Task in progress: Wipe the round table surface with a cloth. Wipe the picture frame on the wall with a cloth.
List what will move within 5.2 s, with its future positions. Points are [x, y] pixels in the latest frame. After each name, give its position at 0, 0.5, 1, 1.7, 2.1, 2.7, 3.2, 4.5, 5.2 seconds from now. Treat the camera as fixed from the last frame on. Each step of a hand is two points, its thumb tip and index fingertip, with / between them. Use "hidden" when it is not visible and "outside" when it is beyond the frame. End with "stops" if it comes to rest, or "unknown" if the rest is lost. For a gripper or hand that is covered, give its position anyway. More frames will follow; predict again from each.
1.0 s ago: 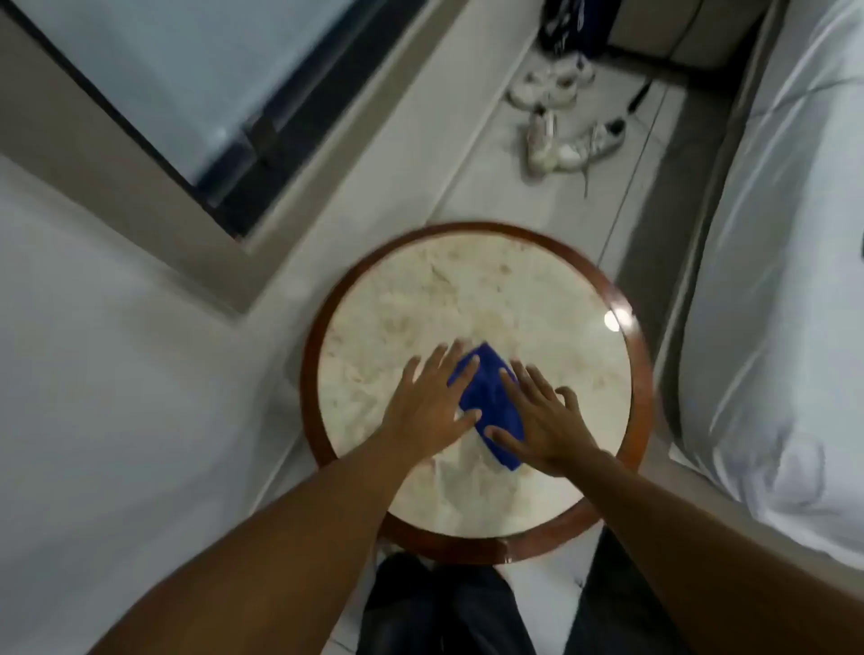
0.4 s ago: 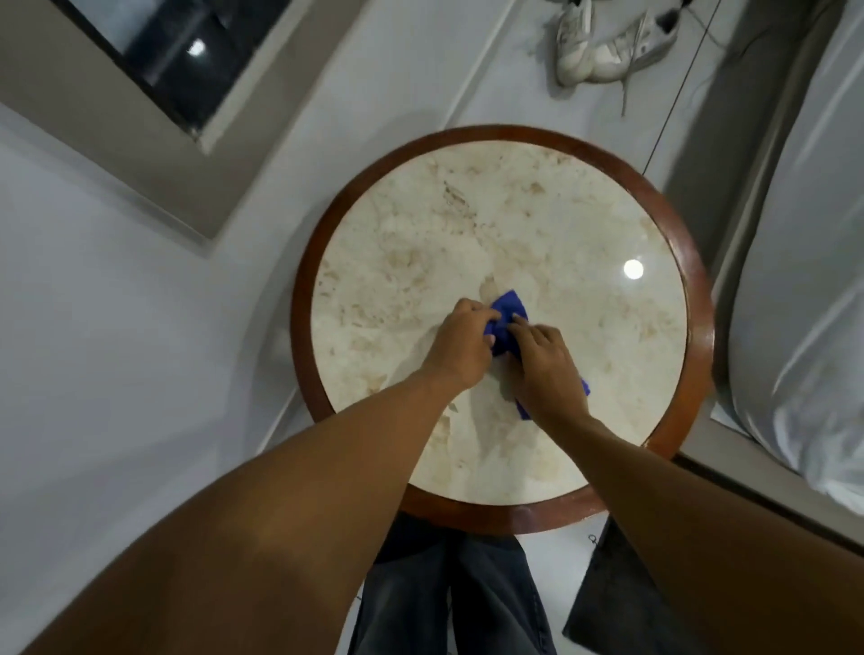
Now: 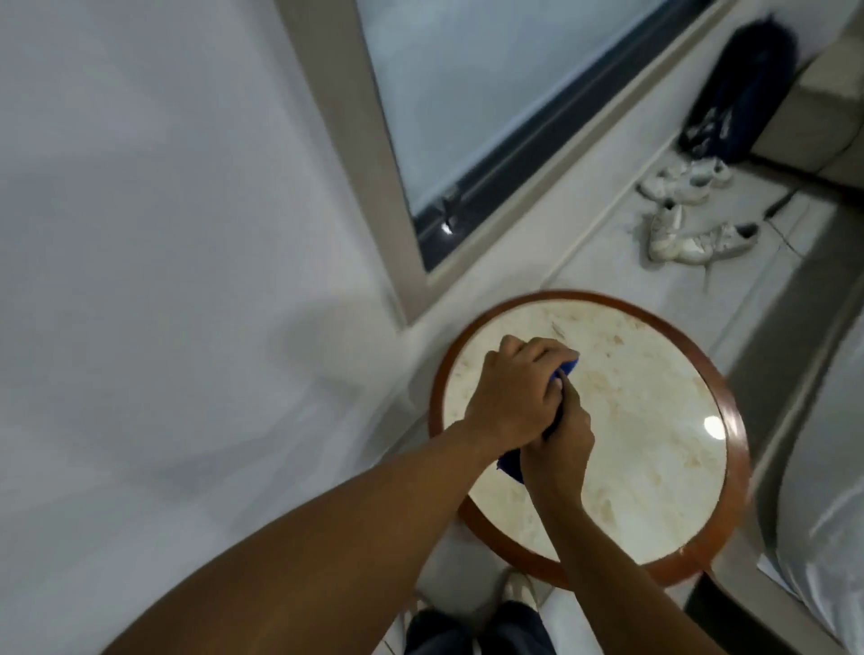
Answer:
blue cloth: [540, 425] outside hidden hidden hidden hidden hidden hidden hidden
right hand: [544, 399]/[543, 379] outside unknown

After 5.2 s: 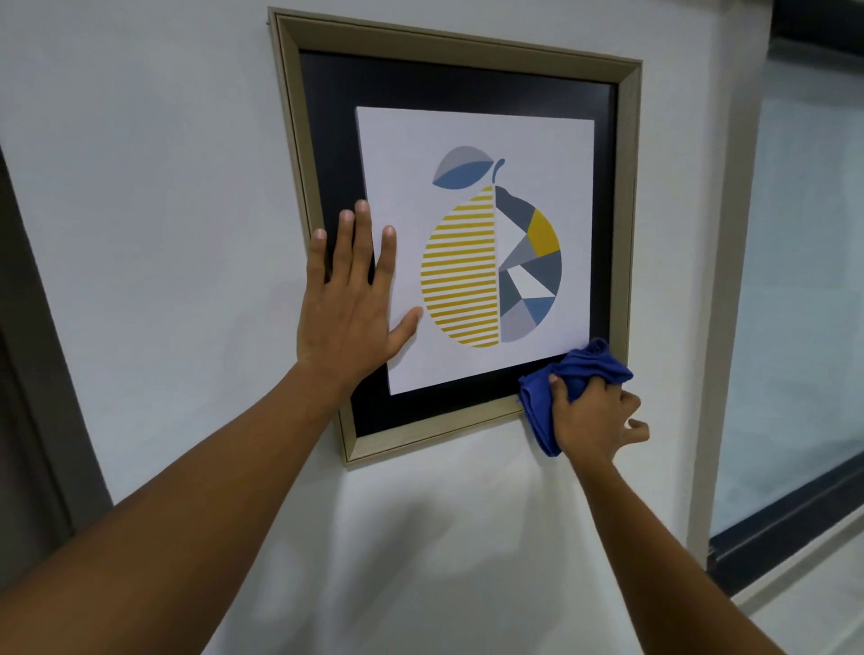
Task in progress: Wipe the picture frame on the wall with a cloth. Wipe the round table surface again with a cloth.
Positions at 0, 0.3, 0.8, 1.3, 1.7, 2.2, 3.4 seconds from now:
blue cloth: [570, 386] [405, 437] [565, 390] [533, 407] [448, 447] [686, 498] outside
left hand: [422, 302]/[385, 219] [419, 301]/[383, 219] [421, 302]/[383, 219] [423, 303]/[386, 219] [437, 323]/[405, 241] [712, 489]/[711, 436] outside
right hand: [560, 381]/[581, 394] [396, 423]/[435, 415] [558, 381]/[583, 400] [521, 401]/[541, 417] [450, 434]/[467, 435] [660, 500]/[693, 467] outside

